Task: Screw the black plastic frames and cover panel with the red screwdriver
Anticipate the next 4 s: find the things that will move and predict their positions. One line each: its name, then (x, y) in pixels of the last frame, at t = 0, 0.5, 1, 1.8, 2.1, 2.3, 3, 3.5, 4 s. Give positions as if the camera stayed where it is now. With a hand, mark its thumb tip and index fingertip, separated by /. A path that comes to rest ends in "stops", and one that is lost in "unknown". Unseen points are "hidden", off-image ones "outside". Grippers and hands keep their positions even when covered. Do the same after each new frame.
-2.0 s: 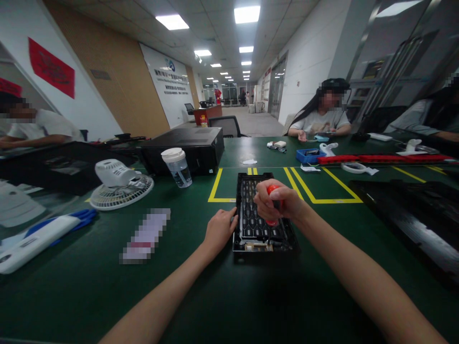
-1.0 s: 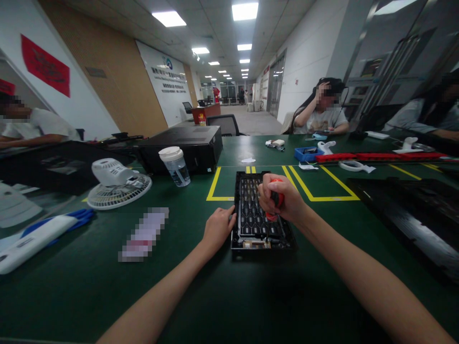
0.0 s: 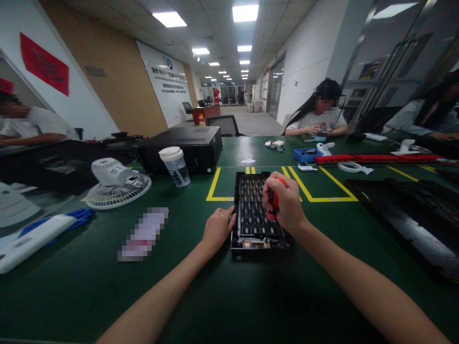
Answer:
right hand: (268, 180)/(269, 191) (270, 181)/(271, 192) (271, 179)/(272, 193) (287, 179)/(272, 187) (287, 179)/(274, 188) (289, 178)/(276, 190) (277, 186)/(275, 202) (282, 182)/(277, 197) (278, 176)/(271, 190)

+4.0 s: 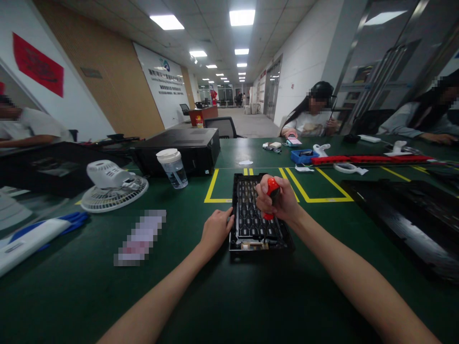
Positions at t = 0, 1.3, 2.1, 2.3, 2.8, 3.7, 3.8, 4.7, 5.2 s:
right hand: (275, 178)/(268, 192) (278, 182)/(269, 190) (283, 182)/(274, 187) (281, 182)/(274, 186) (280, 183)/(275, 185) (275, 187)/(273, 188) (274, 187)/(268, 191) (274, 181)/(272, 201) (280, 178)/(277, 194)

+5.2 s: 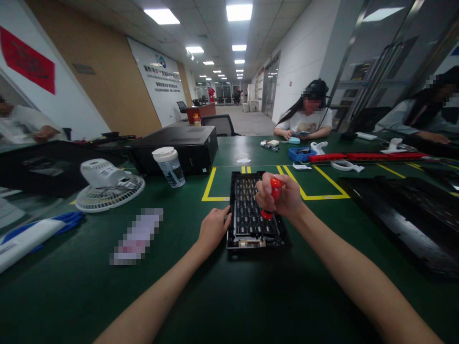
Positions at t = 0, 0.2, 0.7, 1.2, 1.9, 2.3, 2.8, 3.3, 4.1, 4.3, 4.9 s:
right hand: (275, 175)/(272, 191) (275, 174)/(270, 189) (273, 175)/(265, 189) (273, 176)/(262, 188) (279, 178)/(266, 186) (283, 180)/(269, 185) (279, 180)/(265, 184) (275, 179)/(264, 180) (277, 170)/(270, 174) (275, 175)/(271, 179) (277, 184)/(270, 184)

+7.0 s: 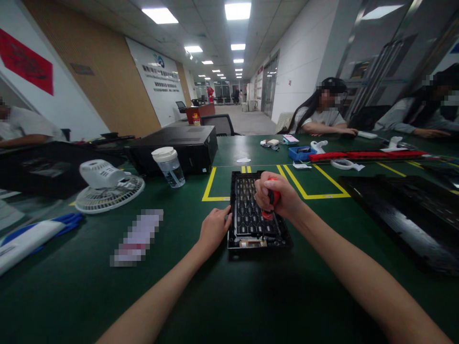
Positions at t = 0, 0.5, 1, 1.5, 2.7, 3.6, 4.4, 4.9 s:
right hand: (264, 184)/(268, 193) (264, 183)/(267, 192) (263, 183)/(267, 193) (262, 182)/(266, 192) (273, 175)/(273, 186) (278, 175)/(275, 184) (275, 179)/(267, 189) (269, 179)/(264, 191)

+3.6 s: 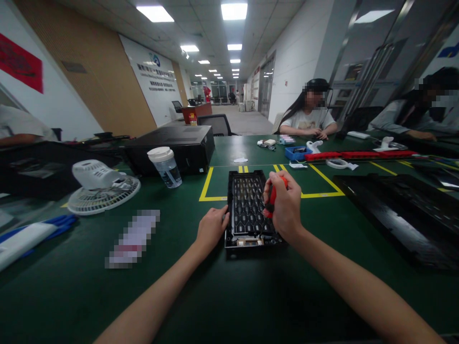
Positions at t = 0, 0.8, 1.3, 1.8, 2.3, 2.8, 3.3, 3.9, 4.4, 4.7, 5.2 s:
red and black screwdriver: (273, 197) (265, 197) (262, 197) (263, 198) (265, 194) (263, 193) (267, 193) (269, 195) (268, 196) (268, 196) (271, 198)
right hand: (273, 174)/(271, 183) (271, 178)/(263, 188) (265, 178)/(259, 189) (266, 180)/(261, 192) (269, 174)/(263, 186) (267, 174)/(260, 186) (271, 174)/(264, 184) (273, 175)/(266, 184) (272, 176)/(265, 184) (273, 176)/(265, 184) (276, 179)/(269, 188)

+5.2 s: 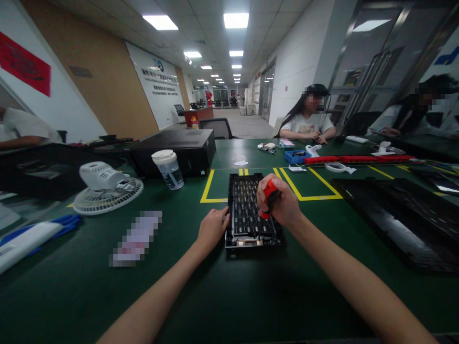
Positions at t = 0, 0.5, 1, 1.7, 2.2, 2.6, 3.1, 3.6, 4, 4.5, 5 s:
red and black screwdriver: (269, 199) (289, 194) (294, 194) (295, 193) (296, 193) (297, 193) (304, 198) (305, 200) (303, 202) (300, 211) (298, 210)
left hand: (229, 216)/(230, 207) (241, 213)/(241, 206) (251, 215)/(250, 211) (245, 211)/(247, 209) (250, 215)/(250, 214) (254, 219)/(254, 215) (251, 235)/(252, 230) (252, 238)/(253, 234) (250, 241)/(253, 235) (253, 246)/(254, 238) (253, 244)/(255, 235)
right hand: (273, 181)/(267, 189) (304, 171)/(297, 179) (312, 167)/(303, 177) (320, 164)/(309, 173) (320, 164)/(311, 174) (325, 165)/(315, 175) (339, 164)/(328, 178) (344, 166)/(333, 182) (342, 168)/(329, 184) (345, 176)/(331, 198) (341, 177)/(326, 198)

